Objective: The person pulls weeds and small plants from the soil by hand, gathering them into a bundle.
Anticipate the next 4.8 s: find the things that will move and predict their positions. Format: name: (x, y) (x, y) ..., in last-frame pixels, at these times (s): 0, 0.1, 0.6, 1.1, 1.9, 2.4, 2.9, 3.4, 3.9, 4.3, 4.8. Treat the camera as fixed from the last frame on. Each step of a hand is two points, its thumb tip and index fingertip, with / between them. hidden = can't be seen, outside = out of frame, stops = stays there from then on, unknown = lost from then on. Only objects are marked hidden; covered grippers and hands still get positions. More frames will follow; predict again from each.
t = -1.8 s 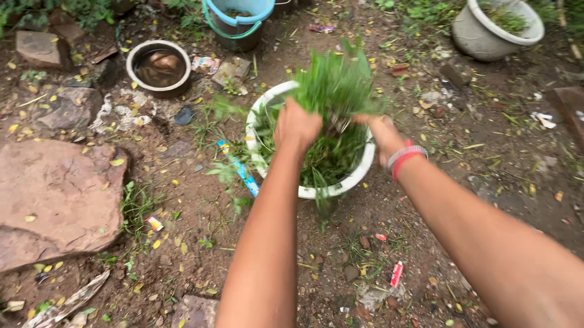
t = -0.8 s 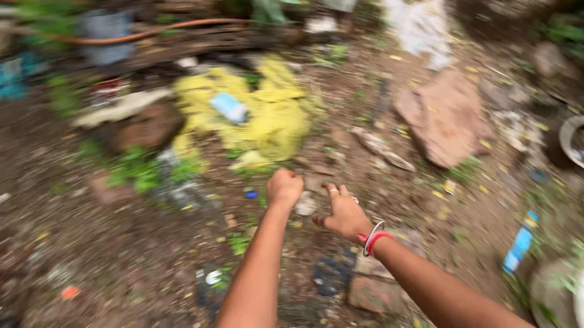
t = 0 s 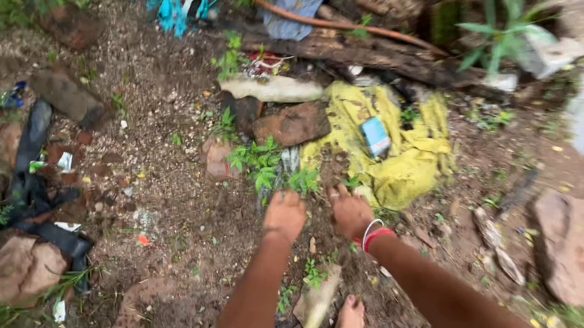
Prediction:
bundle of leafy green weeds: (258, 164) (258, 164) (244, 168) (249, 165) (255, 180) (242, 202) (256, 223) (264, 219) (227, 207) (111, 97) (50, 43)
left hand: (294, 218)/(295, 206) (299, 206)/(299, 190) (262, 182)/(266, 168) (242, 211)/(242, 214) (260, 157)/(241, 136) (261, 208)/(258, 211) (266, 221)/(265, 227) (280, 212)/(270, 198) (243, 205)/(244, 207) (119, 98)/(123, 95) (62, 45)/(62, 42)
right hand: (335, 227)/(331, 193) (326, 213)/(318, 182) (294, 188)/(303, 181) (270, 181)/(272, 194) (281, 188)/(291, 174) (291, 201)/(292, 205) (281, 201)/(283, 198) (281, 198)/(278, 192) (241, 198)/(243, 190) (125, 70)/(135, 71) (116, 42)/(134, 5)

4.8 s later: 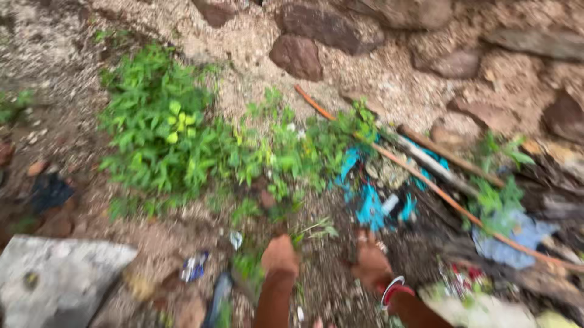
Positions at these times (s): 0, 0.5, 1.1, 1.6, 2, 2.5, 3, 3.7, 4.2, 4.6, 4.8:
bundle of leafy green weeds: (274, 246) (243, 226) (240, 171) (278, 81) (273, 112) (300, 126) (293, 122) (285, 111) (276, 113) (283, 117) (296, 121)
bunch of small-leaved weeds: (319, 150) (319, 150) (308, 154) (319, 148) (330, 146) (329, 156) (322, 155) (324, 187) (309, 144) (327, 159) (346, 174)
left hand: (290, 257)/(287, 249) (262, 224)/(248, 228) (242, 182)/(243, 179) (284, 86)/(292, 97) (277, 121)/(279, 132) (302, 129)/(303, 131) (297, 125)/(295, 139) (288, 118)/(293, 128) (279, 114)/(283, 113) (287, 124)/(291, 131) (299, 131)/(300, 140)
right hand: (342, 260)/(363, 224) (274, 207)/(304, 184) (313, 174)/(310, 179) (300, 185)/(321, 176) (322, 167)/(321, 164) (317, 184)/(336, 188) (319, 168)/(337, 160) (335, 191)/(342, 189) (314, 155)/(316, 148) (329, 173)/(327, 171) (349, 192)/(347, 182)

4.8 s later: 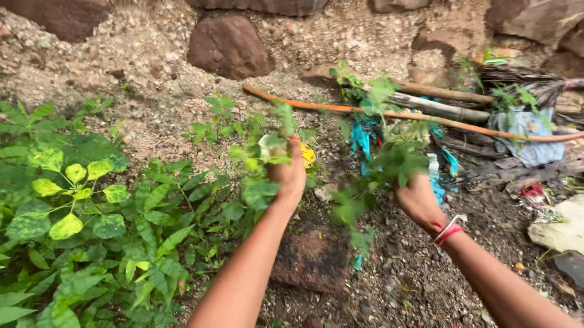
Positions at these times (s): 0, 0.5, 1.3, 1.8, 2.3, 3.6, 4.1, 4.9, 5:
bundle of leafy green weeds: (281, 132) (290, 139) (275, 118) (204, 107) (197, 124) (171, 193) (153, 200) outside outside
bunch of small-leaved weeds: (392, 159) (355, 225) (364, 157) (248, 195) (330, 153) (203, 247) (199, 259) (133, 138) (149, 245)
left hand: (296, 140)/(295, 157) (301, 150)/(290, 160) (292, 127)/(299, 148) (223, 110)/(229, 132) (212, 131)/(218, 144) (175, 200)/(171, 204) (169, 213)/(155, 214) outside/(17, 200) outside/(10, 209)
right hand: (401, 184)/(389, 174) (366, 233)/(357, 209) (353, 191)/(353, 186) (255, 207)/(250, 188) (310, 165)/(307, 173) (229, 265)/(224, 223) (233, 268)/(225, 265) (146, 192)/(154, 187) (183, 255)/(187, 239)

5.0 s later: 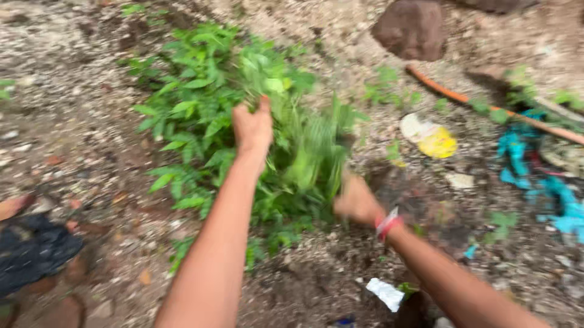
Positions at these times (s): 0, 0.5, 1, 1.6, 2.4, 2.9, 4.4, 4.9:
bundle of leafy green weeds: (254, 91) (228, 124) (226, 120) (181, 127) (193, 165) (207, 157) (279, 144) (366, 101)
bunch of small-leaved weeds: (321, 159) (282, 165) (332, 198) (228, 219) (315, 146) (273, 151) (329, 125) hidden
left hand: (266, 94)/(265, 100) (241, 129)/(246, 139) (241, 128)/(248, 136) (197, 134)/(203, 141) (211, 171)/(194, 183) (215, 162)/(213, 157) (285, 167)/(283, 163) (388, 148)/(375, 133)
right hand: (333, 180)/(339, 169) (283, 213)/(286, 189) (329, 216)/(331, 206) (234, 248)/(230, 213) (283, 188)/(297, 176) (268, 184)/(268, 171) (316, 143)/(316, 139) (379, 118)/(360, 117)

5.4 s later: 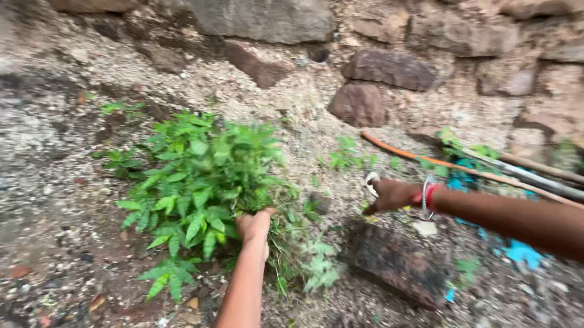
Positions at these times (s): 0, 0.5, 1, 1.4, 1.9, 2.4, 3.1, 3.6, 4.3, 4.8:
bundle of leafy green weeds: (251, 182) (235, 166) (270, 157) (210, 199) (183, 211) (288, 185) (153, 292) (200, 215) (236, 212) (234, 181)
left hand: (271, 205)/(247, 208) (261, 193)/(250, 185) (285, 194)/(271, 190) (233, 236)/(216, 230) (187, 242)/(192, 230) (281, 226)/(267, 211) (214, 284)/(201, 296) (238, 232)/(227, 232) (233, 242)/(206, 225) (245, 219)/(213, 202)
right hand: (363, 212)/(369, 182) (324, 165)/(348, 160) (336, 157)/(331, 161) (239, 207)/(238, 191) (222, 235)/(210, 220) (284, 203)/(278, 198) (213, 262)/(205, 254) (260, 223)/(259, 214) (288, 232)/(285, 218) (244, 206)/(240, 199)

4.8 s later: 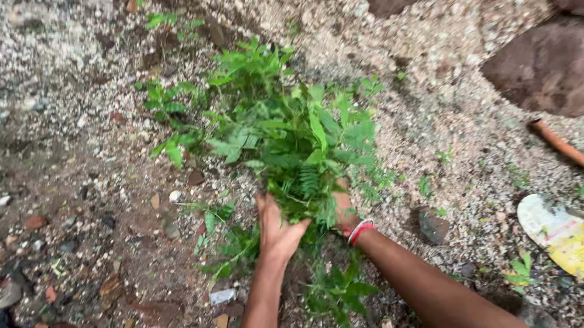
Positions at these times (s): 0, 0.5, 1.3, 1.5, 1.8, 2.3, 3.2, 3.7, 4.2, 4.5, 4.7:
bundle of leafy green weeds: (306, 159) (389, 196) (286, 153) (237, 132) (239, 113) (309, 166) (121, 151) (143, 139) (205, 142) (263, 110) (244, 98)
left hand: (312, 218)/(273, 184) (385, 259)/(374, 216) (282, 183)/(243, 175) (238, 167)/(184, 163) (237, 150)/(212, 119) (320, 204)/(290, 168) (233, 171)/(185, 166) (187, 176)/(145, 175) (218, 172)/(183, 167) (258, 157)/(227, 148) (245, 142)/(214, 138)
right hand: (311, 196)/(308, 183) (397, 213)/(378, 211) (322, 185)/(329, 140) (274, 157)/(288, 108) (253, 132)/(257, 100) (309, 174)/(311, 165) (235, 177)/(235, 127) (191, 128)/(194, 111) (250, 167)/(245, 161) (306, 127)/(309, 117) (283, 110)/(291, 97)

